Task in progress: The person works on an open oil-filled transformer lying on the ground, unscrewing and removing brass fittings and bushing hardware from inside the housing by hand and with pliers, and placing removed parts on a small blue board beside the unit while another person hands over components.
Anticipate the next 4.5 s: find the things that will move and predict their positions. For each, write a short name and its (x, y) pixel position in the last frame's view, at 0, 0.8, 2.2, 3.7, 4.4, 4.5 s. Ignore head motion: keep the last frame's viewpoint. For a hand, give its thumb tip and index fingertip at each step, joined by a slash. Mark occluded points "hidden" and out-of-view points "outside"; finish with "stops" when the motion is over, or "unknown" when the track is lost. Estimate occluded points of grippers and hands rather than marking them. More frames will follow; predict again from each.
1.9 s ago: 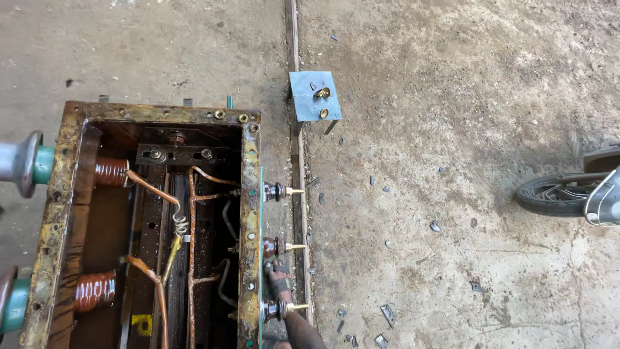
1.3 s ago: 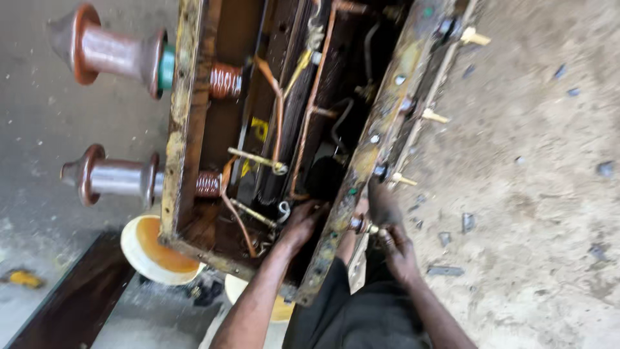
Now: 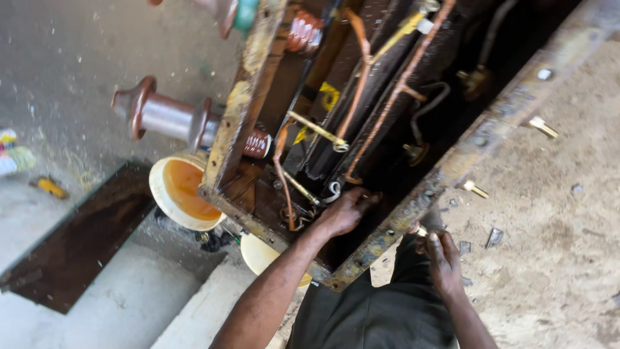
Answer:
small bushing with brass stud: (418, 230) (423, 228) hidden (434, 234) hidden hidden
left hand: (375, 200)/(372, 200) (377, 202)/(377, 196) (383, 202)/(384, 199) (386, 206)/(371, 193) (374, 205)/(362, 191) (372, 216)/(364, 199)
right hand: (430, 225)/(419, 228) (434, 213)/(422, 214) (444, 222)/(445, 236) (405, 242)/(401, 233) (394, 229)/(394, 214) (395, 239)/(401, 223)

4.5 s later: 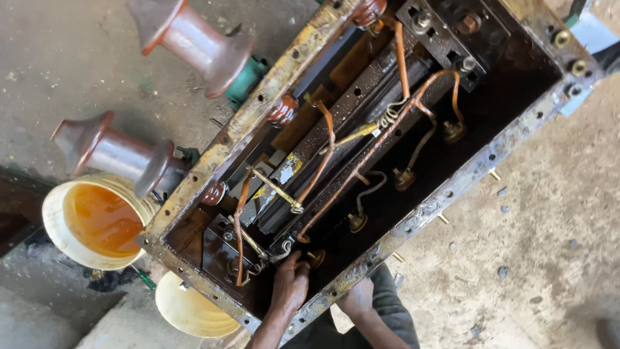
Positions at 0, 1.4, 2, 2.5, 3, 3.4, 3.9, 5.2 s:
brass terminal rod with nut: (353, 136) (353, 136) (353, 136) (353, 136) (353, 136) (353, 136) (353, 136) (366, 116)
small bushing with brass stud: hidden hidden hidden (355, 292) (353, 299) (350, 305) (346, 313) hidden
left hand: (306, 268)/(300, 250) (317, 286)/(320, 263) (335, 303)/(324, 270) (349, 295)/(326, 243) (345, 296)/(303, 238) (345, 297)/(294, 237) (328, 306)/(301, 257) (383, 101)/(373, 97)
right hand: (325, 291)/(331, 276) (316, 277)/(333, 259) (325, 292)/(324, 282) (324, 284)/(322, 261) (323, 279)/(325, 254) (321, 278)/(339, 241) (396, 181)/(404, 135) (361, 90)/(336, 74)

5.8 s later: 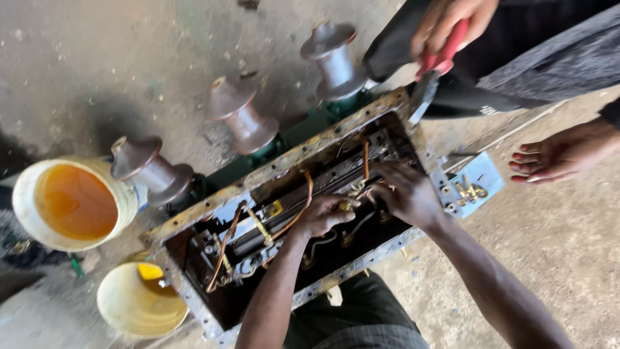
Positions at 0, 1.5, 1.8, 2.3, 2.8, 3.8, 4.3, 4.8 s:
red-handled pliers: (436, 68) (403, 276) (385, 249) (380, 242) (373, 247) (399, 116) stops
brass terminal rod with nut: (347, 204) (352, 231) (352, 232) (347, 233) (345, 232) (337, 221) (362, 224) (368, 224)
left hand: (362, 214)/(366, 199) (365, 233)/(352, 238) (368, 235)/(358, 238) (365, 233)/(359, 235) (362, 230)/(351, 235) (347, 225)/(340, 213) (362, 236)/(366, 216) (357, 231)/(367, 222)
right hand: (378, 179)/(373, 167) (400, 285)/(408, 260) (389, 264)/(391, 258) (384, 263)/(386, 250) (386, 265)/(394, 245) (398, 141)/(406, 100) (372, 223)/(368, 215) (380, 221)/(377, 215)

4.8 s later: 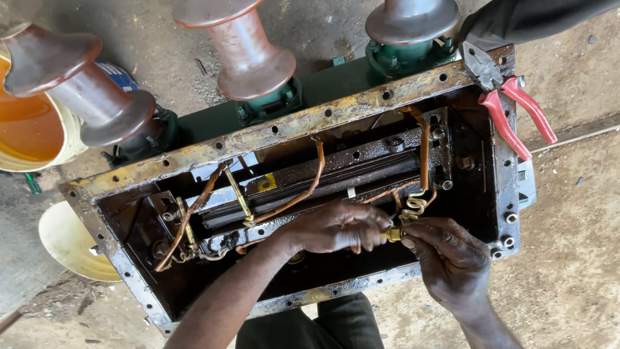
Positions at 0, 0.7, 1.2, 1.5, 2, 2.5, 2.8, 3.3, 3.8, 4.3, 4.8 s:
brass terminal rod with nut: (389, 235) (390, 232) (381, 235) (384, 235) (379, 233) (377, 230) (366, 221) (356, 217) (315, 271) (273, 296) (291, 297)
left hand: (373, 242)/(387, 228) (376, 231)/(390, 223) (376, 230)/(388, 234) (374, 233)/(382, 236) (374, 249)/(380, 221) (375, 246)/(381, 228) (368, 246)/(374, 218) (346, 218)/(356, 237) (310, 278)/(327, 269) (281, 269)/(306, 288) (287, 307)/(299, 301)
right hand: (411, 239)/(409, 232) (411, 236)/(409, 228) (409, 238)/(409, 229) (410, 238)/(409, 228) (405, 235)/(406, 226) (401, 233)/(401, 226) (404, 229)/(405, 223) (429, 242)/(436, 241) (337, 272)/(330, 264) (323, 263)/(317, 255) (313, 294)/(307, 290)

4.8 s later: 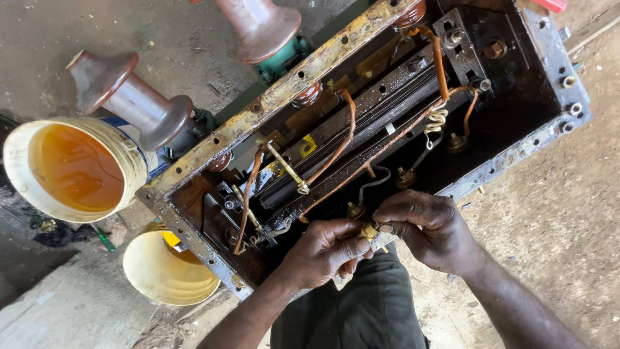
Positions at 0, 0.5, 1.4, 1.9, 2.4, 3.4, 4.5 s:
brass terminal rod with nut: (366, 235) (342, 245) (375, 235) (386, 230) (401, 220) (392, 235) (601, 25)
left hand: (366, 245)/(375, 240) (333, 251)/(335, 235) (380, 240)/(376, 227) (395, 236)/(390, 221) (407, 225)/(402, 210) (383, 241)/(389, 224) (550, 112)/(574, 71)
right hand: (387, 225)/(380, 220) (367, 238)/(368, 234) (422, 231)/(411, 224) (401, 216)/(408, 221) (430, 198)/(422, 203) (398, 273)/(408, 254) (427, 226)/(426, 206)

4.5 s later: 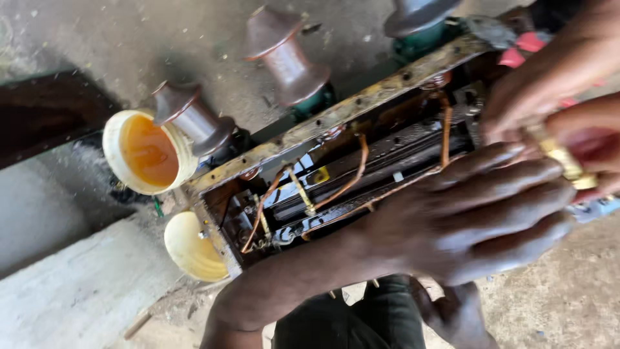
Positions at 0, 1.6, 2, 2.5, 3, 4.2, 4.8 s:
red-handled pliers: (518, 47) (489, 187) (338, 216) (314, 202) (318, 191) (345, 259) (343, 248)
brass terminal rod with nut: (301, 191) (329, 240) (324, 245) (334, 254) (315, 246) (317, 243) (307, 241)
left hand: (510, 217)/(526, 192) (310, 226)/(334, 250) (321, 255)/(335, 233) (318, 262)/(326, 270) (313, 252)/(317, 239) (307, 248)/(326, 232) (303, 232)/(322, 245)
right hand: (411, 280)/(415, 261) (478, 229)/(489, 213) (343, 265)/(345, 237) (337, 251)/(337, 235) (319, 227)/(321, 220) (355, 278)/(359, 269) (372, 264)/(352, 255)

